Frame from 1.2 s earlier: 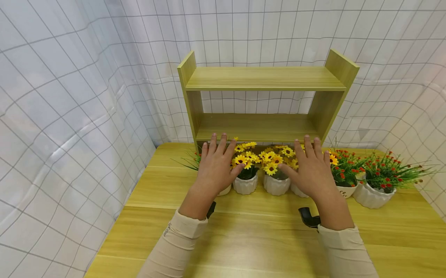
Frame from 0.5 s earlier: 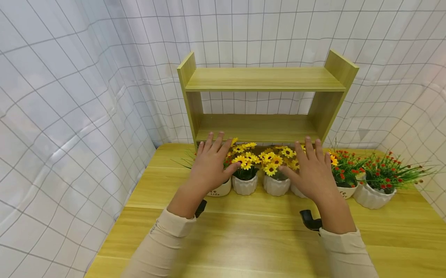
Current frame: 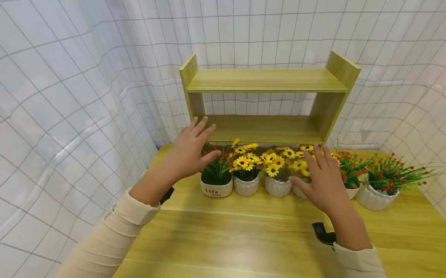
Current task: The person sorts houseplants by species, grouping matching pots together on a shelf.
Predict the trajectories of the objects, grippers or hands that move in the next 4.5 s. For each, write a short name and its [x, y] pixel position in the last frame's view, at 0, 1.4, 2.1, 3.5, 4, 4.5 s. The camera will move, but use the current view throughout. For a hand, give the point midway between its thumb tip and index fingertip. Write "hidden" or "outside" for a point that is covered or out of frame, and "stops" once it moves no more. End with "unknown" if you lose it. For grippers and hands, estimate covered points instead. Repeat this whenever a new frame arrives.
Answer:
left hand: [211, 138] [187, 101] [186, 102] stops
right hand: [290, 164] [303, 188] [310, 188] [303, 177] stops

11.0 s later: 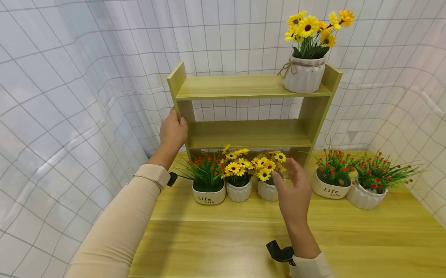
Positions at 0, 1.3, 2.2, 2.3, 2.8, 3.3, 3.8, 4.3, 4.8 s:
yellow daisies with long side stem in white pot: [269, 176] [269, 176] [270, 175] [269, 174] [269, 174] [270, 174] [271, 173] [276, 170] [279, 165]
right hand: [274, 164] [272, 185] [265, 181] [264, 180] [265, 180] [266, 180] [266, 178] [274, 176] [276, 171]

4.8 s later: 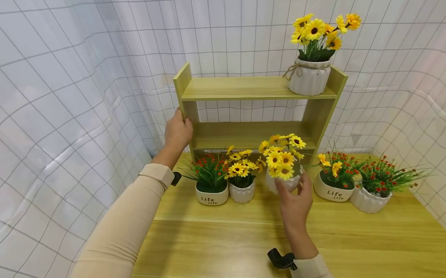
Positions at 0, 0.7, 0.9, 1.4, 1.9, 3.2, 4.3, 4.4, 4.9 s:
yellow daisies with long side stem in white pot: [284, 166] [297, 139] [302, 126] [299, 97] [287, 78] [267, 58] [260, 55] stops
right hand: [280, 173] [292, 147] [295, 135] [291, 106] [279, 86] [263, 67] [257, 67] [258, 70] [264, 123]

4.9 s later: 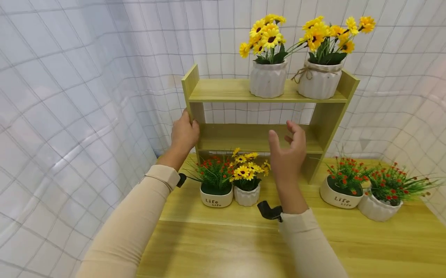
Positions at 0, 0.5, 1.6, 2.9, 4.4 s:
yellow daisies in white ribbed pot: [247, 181] [247, 181] [247, 181] [247, 180] [261, 171]
right hand: [271, 126] [263, 171] [244, 188] [242, 186] [255, 179]

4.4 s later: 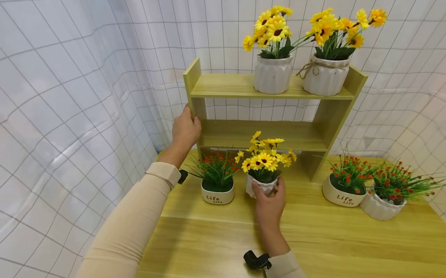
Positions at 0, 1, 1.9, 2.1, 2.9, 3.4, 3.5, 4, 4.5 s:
yellow daisies in white ribbed pot: [264, 170] [271, 141] [270, 86] [263, 76] [232, 63] [227, 53] [227, 53] [226, 50] [225, 49]
right hand: [257, 177] [262, 147] [261, 96] [255, 89] [231, 77] [225, 68] [225, 68] [222, 64] [220, 63]

